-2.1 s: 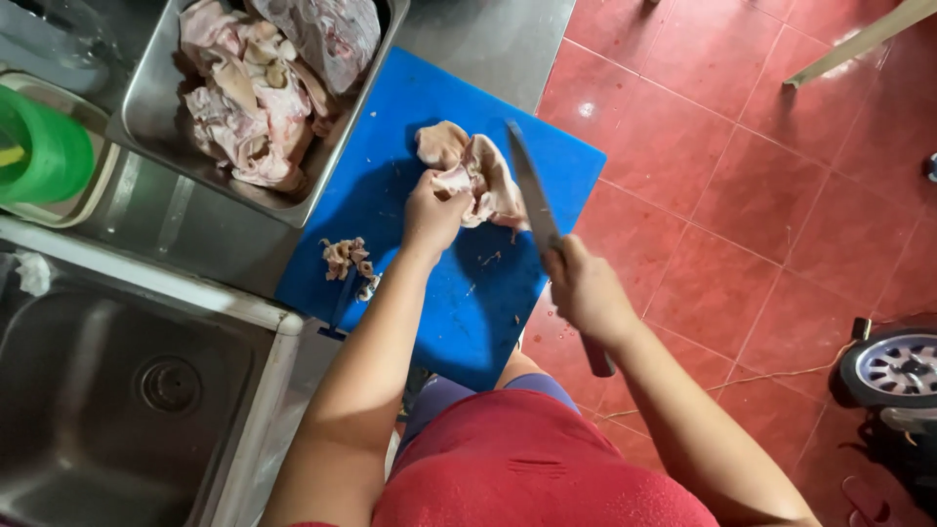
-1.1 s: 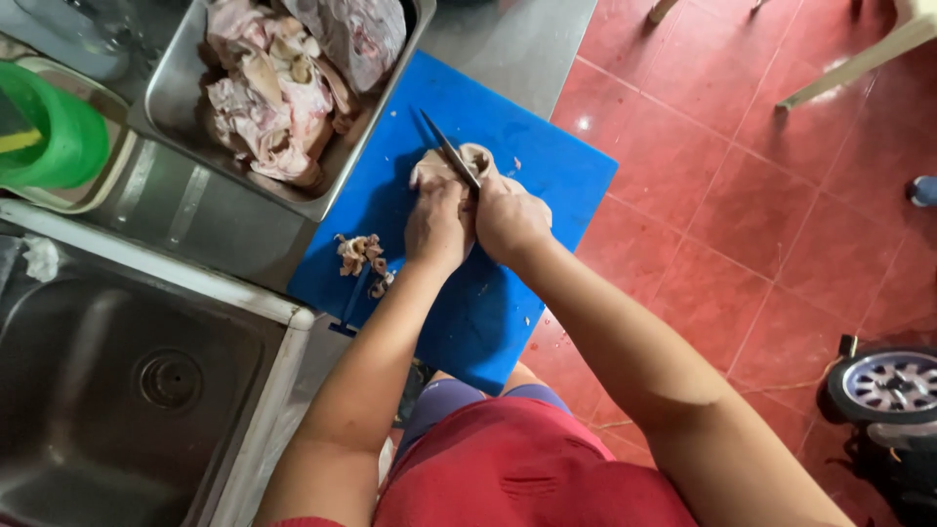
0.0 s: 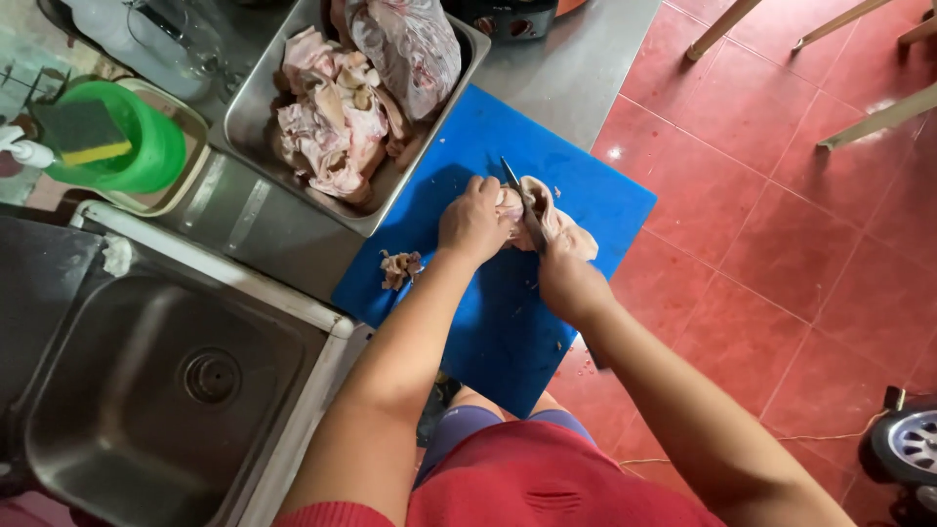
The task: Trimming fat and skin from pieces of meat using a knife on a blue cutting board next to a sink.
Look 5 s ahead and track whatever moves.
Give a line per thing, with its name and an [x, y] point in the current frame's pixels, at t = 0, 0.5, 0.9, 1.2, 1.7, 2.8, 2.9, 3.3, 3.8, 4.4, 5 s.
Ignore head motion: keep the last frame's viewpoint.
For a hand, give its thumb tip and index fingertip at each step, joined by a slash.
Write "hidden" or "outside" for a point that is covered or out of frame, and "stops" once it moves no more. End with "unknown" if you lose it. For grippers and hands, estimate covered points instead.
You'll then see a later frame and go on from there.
steel kitchen knife: [548, 255] [513, 207] [527, 250] [523, 223] [535, 260] [507, 270] [502, 275] [499, 283] stops
large piece of pale skin-on meat: [556, 222] [548, 203] [551, 214] [552, 208] [557, 214] [557, 214] [557, 214] [557, 214] [557, 214] [552, 209] [561, 228]
small piece of pale meat: [507, 212] [500, 204] [504, 219] [502, 212] [513, 228] [445, 228] [450, 229] [471, 245] [457, 233] [332, 102] [332, 102]
left hand: [508, 214]/[497, 193] [506, 218]/[500, 201] [518, 231]/[509, 209] [507, 225]/[498, 208] [517, 256]/[509, 236] [449, 222]/[436, 193] [453, 237]/[445, 204] [469, 263]/[467, 232] [447, 231]/[447, 217] [549, 213]/[515, 189] [550, 219]/[541, 210]
right hand: [542, 265]/[559, 225] [527, 217]/[539, 192] [535, 256]/[549, 236] [529, 234]/[535, 227] [538, 272]/[550, 268] [522, 307]/[519, 278] [513, 316]/[513, 283] [506, 306]/[521, 273] [521, 285]/[520, 247] [557, 221]/[573, 210] [563, 224]/[560, 228]

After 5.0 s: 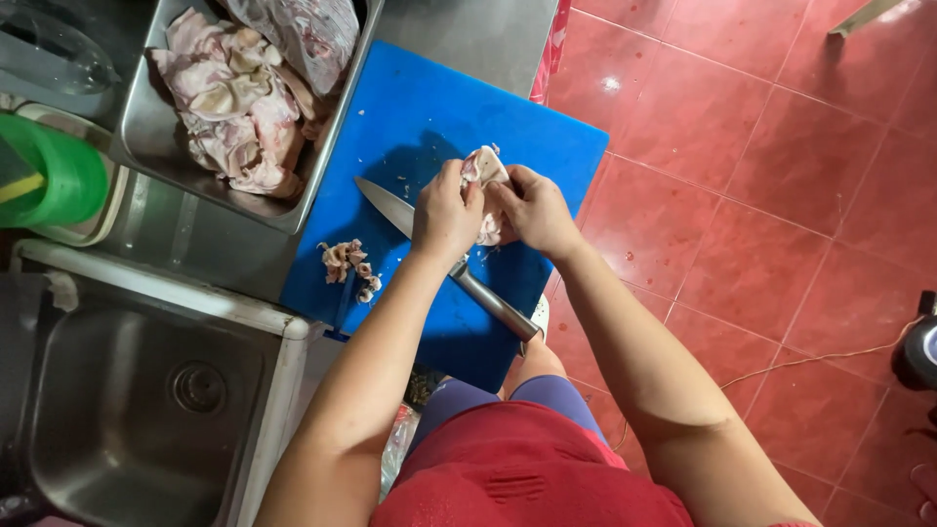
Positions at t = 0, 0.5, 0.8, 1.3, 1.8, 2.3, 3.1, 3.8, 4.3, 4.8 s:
large piece of pale skin-on meat: [488, 190] [481, 198] [476, 204] [469, 215] [468, 222] [451, 190] [429, 231] [426, 226] [423, 229] [404, 246]
left hand: [477, 182]/[467, 172] [468, 165]/[461, 186] [462, 163]/[452, 173] [457, 191]/[449, 170] [423, 189]/[426, 185] [462, 243]/[446, 204] [411, 224]/[430, 233] [424, 232]/[392, 187] [407, 216]/[394, 191] [388, 211]/[385, 208]
right hand: [491, 184]/[492, 189] [478, 192]/[482, 199] [480, 199]/[477, 197] [477, 209]/[469, 200] [479, 224]/[469, 216] [484, 193]/[467, 186] [455, 285]/[437, 192] [455, 237]/[435, 241] [461, 225]/[432, 224] [430, 235]/[416, 243]

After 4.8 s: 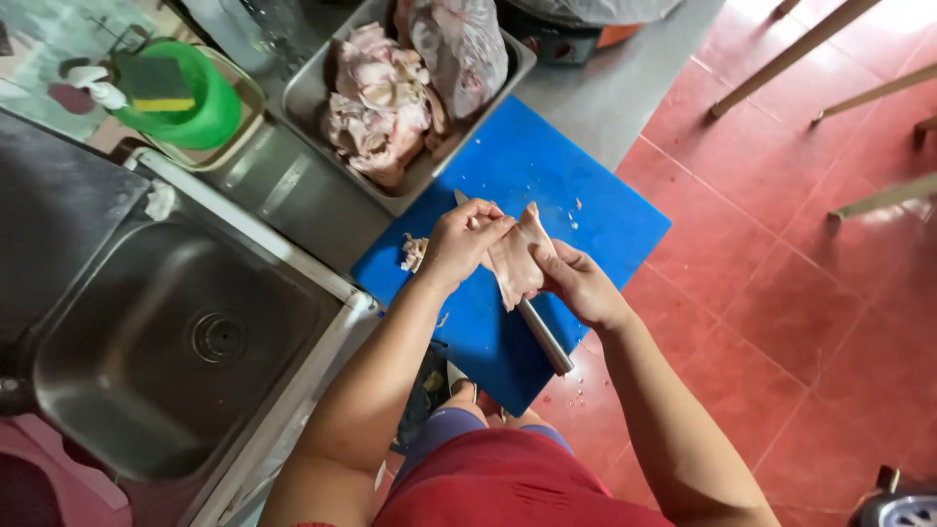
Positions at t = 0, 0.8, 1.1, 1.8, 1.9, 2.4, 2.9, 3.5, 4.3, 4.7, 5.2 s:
large piece of pale skin-on meat: [515, 252] [510, 205] [517, 218] [532, 232] [537, 231] [541, 236] [528, 231] [495, 233] [505, 236] [514, 245] [513, 239]
left hand: [507, 222]/[501, 220] [491, 186]/[497, 161] [496, 223]/[492, 185] [512, 243]/[519, 205] [518, 247]/[521, 211] [519, 241]/[515, 229] [500, 234]/[483, 193] [466, 233]/[473, 213] [481, 239]/[485, 217] [499, 246]/[500, 221] [511, 267]/[512, 240]
right hand: [541, 249]/[521, 255] [543, 237]/[524, 226] [553, 242]/[531, 229] [569, 245]/[537, 223] [570, 244]/[541, 223] [572, 253]/[546, 234] [558, 253]/[539, 232] [528, 271]/[538, 235] [531, 257]/[510, 249] [536, 287]/[512, 253] [529, 271]/[512, 230]

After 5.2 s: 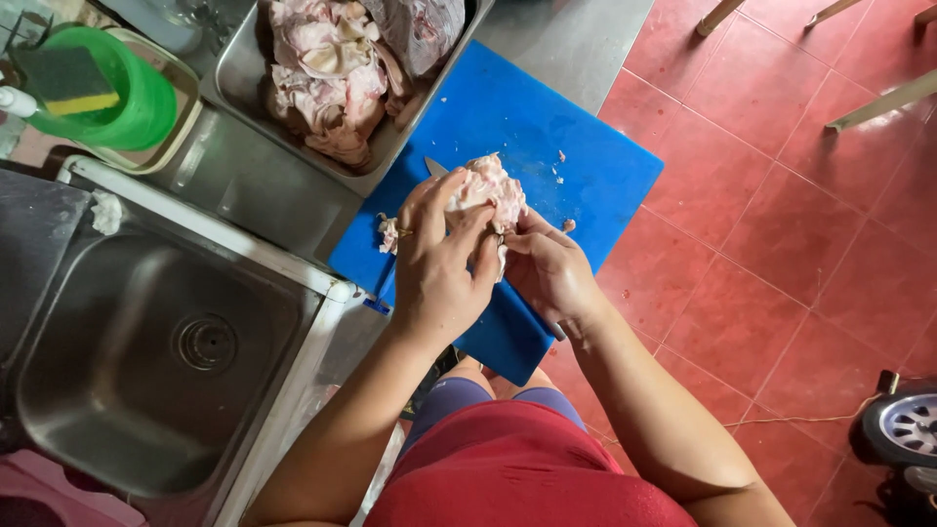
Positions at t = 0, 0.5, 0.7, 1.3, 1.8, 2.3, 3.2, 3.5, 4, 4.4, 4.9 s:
large piece of pale skin-on meat: [490, 205] [493, 201] [496, 209] [501, 215] [495, 212] [498, 216] [493, 216] [493, 222] [491, 227] [489, 229] [483, 226]
left hand: [490, 238]/[488, 208] [494, 254]/[497, 233] [496, 260]/[494, 245] [504, 263]/[494, 264] [484, 263]/[478, 265] [410, 238]/[406, 236] [495, 240]/[501, 229] [497, 239]/[501, 229] [490, 245]/[489, 238] [494, 262]/[492, 257] [483, 269]/[482, 270]
right hand: [512, 239]/[489, 194] [519, 241]/[498, 192] [524, 239]/[493, 196] [538, 218]/[502, 196] [512, 234]/[498, 198] [533, 248]/[501, 201] [500, 244]/[483, 212] [510, 234]/[487, 209] [503, 235]/[483, 209] [500, 234]/[480, 213] [496, 231]/[479, 206]

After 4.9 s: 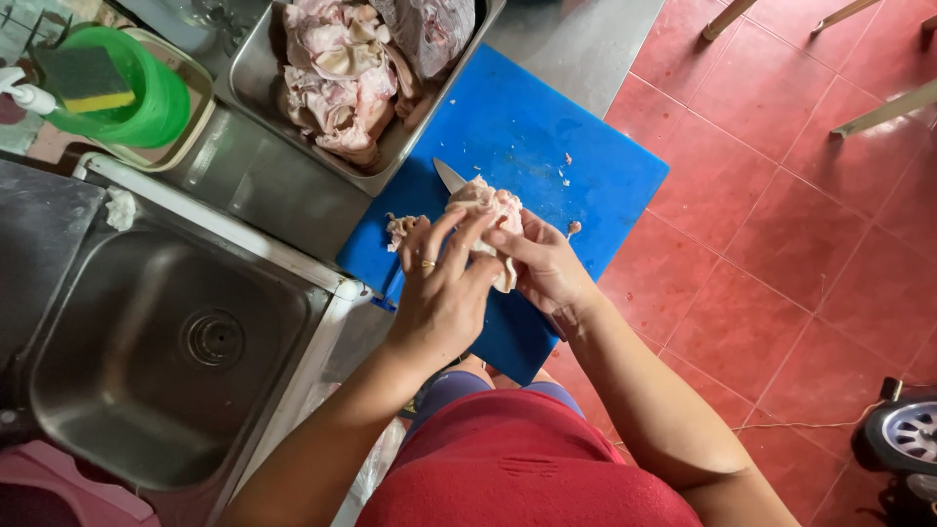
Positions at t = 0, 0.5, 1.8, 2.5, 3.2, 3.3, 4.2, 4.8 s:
large piece of pale skin-on meat: [490, 227] [494, 225] [505, 233] [513, 222] [527, 218] [526, 218] [525, 213] [532, 226]
left hand: [491, 269]/[490, 271] [507, 266]/[500, 259] [502, 288]/[498, 283] [502, 283]/[500, 270] [513, 278]/[502, 276] [508, 277]/[501, 278] [505, 270]/[494, 256] [497, 250]/[491, 252]
right hand: [504, 233]/[486, 207] [513, 219]/[491, 205] [519, 255]/[500, 224] [526, 256]/[506, 207] [534, 250]/[517, 202] [535, 253]/[511, 203] [527, 259]/[500, 203] [537, 265]/[509, 199]

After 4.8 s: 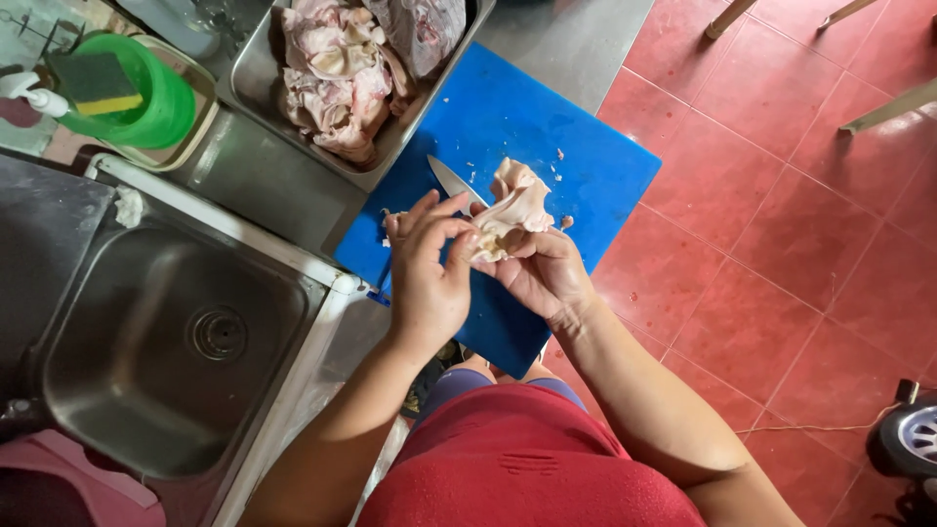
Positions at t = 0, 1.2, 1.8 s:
large piece of pale skin-on meat: [511, 212] [503, 225] [477, 228]
left hand: [475, 235]/[470, 237] [436, 237]/[428, 232] [413, 216]/[410, 219]
right hand: [517, 251]/[490, 187] [516, 256]/[485, 204] [488, 234]/[472, 230]

